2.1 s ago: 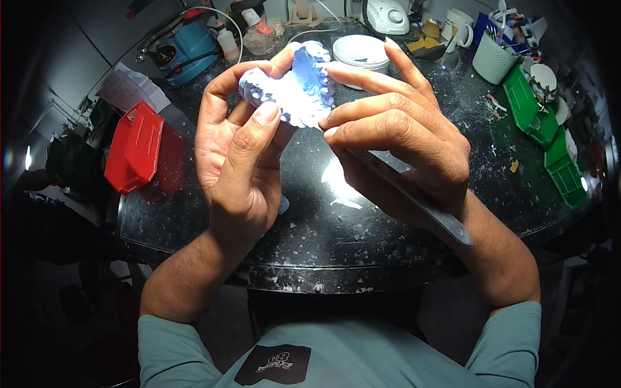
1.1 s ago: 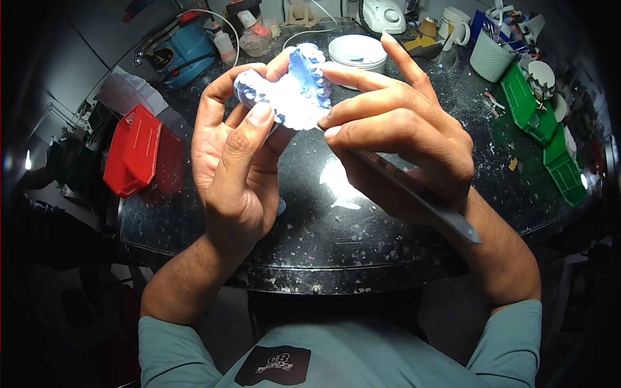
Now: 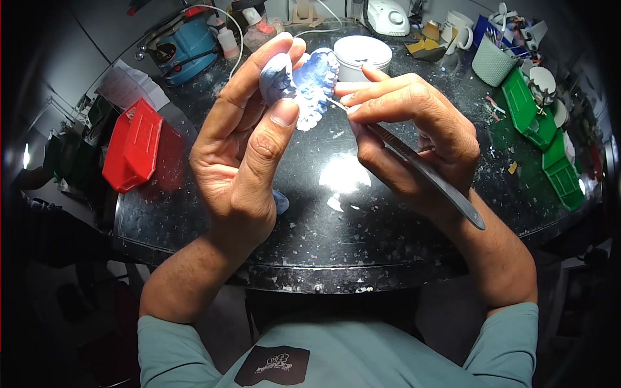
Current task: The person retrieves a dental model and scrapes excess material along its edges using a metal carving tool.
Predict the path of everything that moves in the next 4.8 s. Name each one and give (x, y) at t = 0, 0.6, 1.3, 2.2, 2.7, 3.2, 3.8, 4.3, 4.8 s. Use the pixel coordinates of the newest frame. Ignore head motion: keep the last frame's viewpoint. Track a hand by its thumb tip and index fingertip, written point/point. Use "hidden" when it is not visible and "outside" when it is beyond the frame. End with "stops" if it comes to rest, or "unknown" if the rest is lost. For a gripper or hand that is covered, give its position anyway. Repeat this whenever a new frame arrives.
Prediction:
blue dental model: (304, 85) (299, 94) (298, 93) (314, 98) (306, 117) (306, 123) (293, 116) (304, 112) (295, 120)
metal carving tool: (409, 157) (418, 161) (417, 160) (419, 156) (418, 162) (404, 176) (431, 151) (424, 152) (392, 177)
left hand: (279, 110)/(273, 41) (251, 87)/(271, 51) (250, 89)/(267, 43) (256, 79)/(313, 86) (266, 71)/(283, 99) (273, 75)/(288, 107) (329, 129)/(327, 122) (319, 134)/(342, 109) (301, 133)/(325, 105)
right hand: (365, 123)/(359, 113) (372, 126)/(368, 117) (373, 128)/(370, 117) (376, 121)/(373, 109) (377, 127)/(375, 118) (361, 140)/(364, 137) (379, 116)/(379, 97) (380, 119)/(380, 103) (351, 136)/(354, 131)

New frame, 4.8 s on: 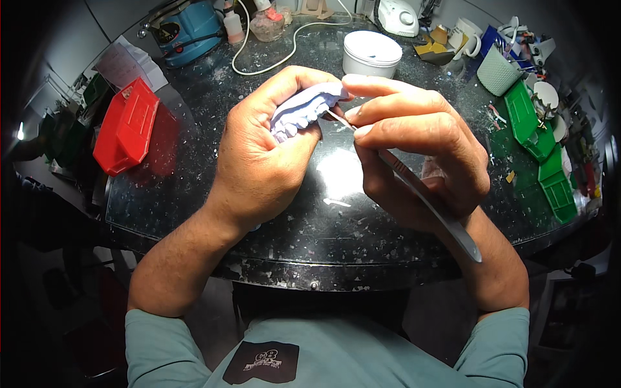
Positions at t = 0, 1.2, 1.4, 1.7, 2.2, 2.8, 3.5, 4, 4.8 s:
blue dental model: (305, 109) (305, 119) (302, 119) (300, 122) (320, 112) (322, 105) (316, 103) (313, 109) (307, 120)
metal carving tool: (406, 176) (404, 187) (399, 197) (387, 226) (363, 276) (331, 330) (410, 173) (406, 177) (406, 192)
left hand: (309, 123)/(338, 96) (342, 142)/(340, 91) (353, 146)/(341, 90) (350, 148)/(341, 87) (356, 126)/(345, 91) (356, 118)/(342, 92) (343, 121)/(349, 89) (326, 146)/(346, 97) (313, 157)/(340, 95)
right hand: (364, 130)/(372, 125) (351, 143)/(371, 141) (347, 150)/(369, 149) unknown

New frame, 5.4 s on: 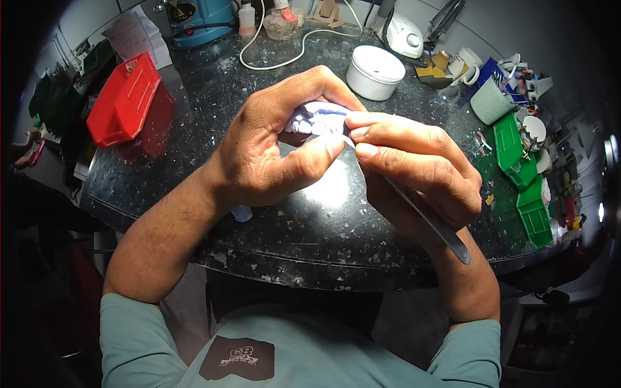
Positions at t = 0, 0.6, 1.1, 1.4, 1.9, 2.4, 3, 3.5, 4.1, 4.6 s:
metal carving tool: (403, 193) (405, 195) (404, 193) (404, 192) (405, 192) (407, 193) (404, 194) (413, 184) (397, 191) (398, 188)
left hand: (324, 148)/(348, 113) (318, 152)/(348, 111) (330, 146)/(345, 116) (330, 142)/(344, 116) (328, 154)/(345, 109) (325, 151)/(343, 109) (324, 150)/(343, 110) (344, 131)/(352, 95) (344, 130)/(345, 85) (353, 136)/(343, 90)
right hand: (358, 148)/(371, 150) (358, 152)/(375, 152) (360, 148)/(362, 144) (358, 151)/(362, 143) (357, 150)/(375, 148) (361, 148)/(365, 141) (360, 150)/(363, 141) (371, 137)/(384, 124) (362, 145)/(375, 138) (360, 148)/(365, 134)

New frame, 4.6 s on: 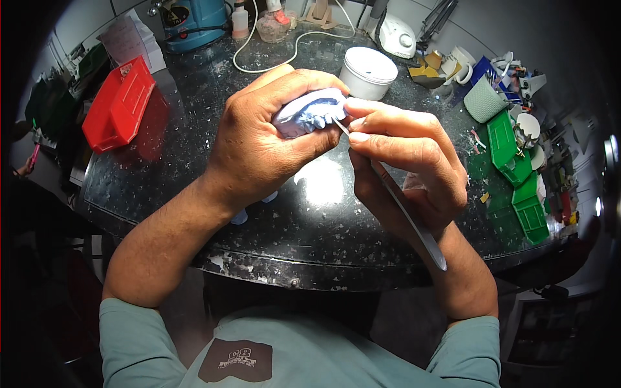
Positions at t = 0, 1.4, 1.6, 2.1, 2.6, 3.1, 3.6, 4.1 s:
blue dental model: (310, 113) (308, 115) (304, 114) (307, 100) (299, 110) (303, 97) (294, 104) (297, 106)
metal carving tool: (391, 188) (384, 194) (412, 189) (408, 182) (419, 186) (404, 184) (404, 163) (408, 151)
left hand: (347, 137)/(336, 91) (349, 126)/(327, 97) (349, 117)/(338, 98) (275, 55)/(344, 103) (277, 58)/(339, 116) (273, 58)/(339, 95) (258, 55)/(330, 94) (257, 54)/(325, 91)
right hand: (354, 149)/(358, 136) (353, 147)/(357, 137) (357, 149)/(381, 138) (371, 143)/(384, 129) (356, 154)/(380, 127) (351, 150)/(375, 135) (366, 136)/(364, 110) (371, 135)/(380, 97)

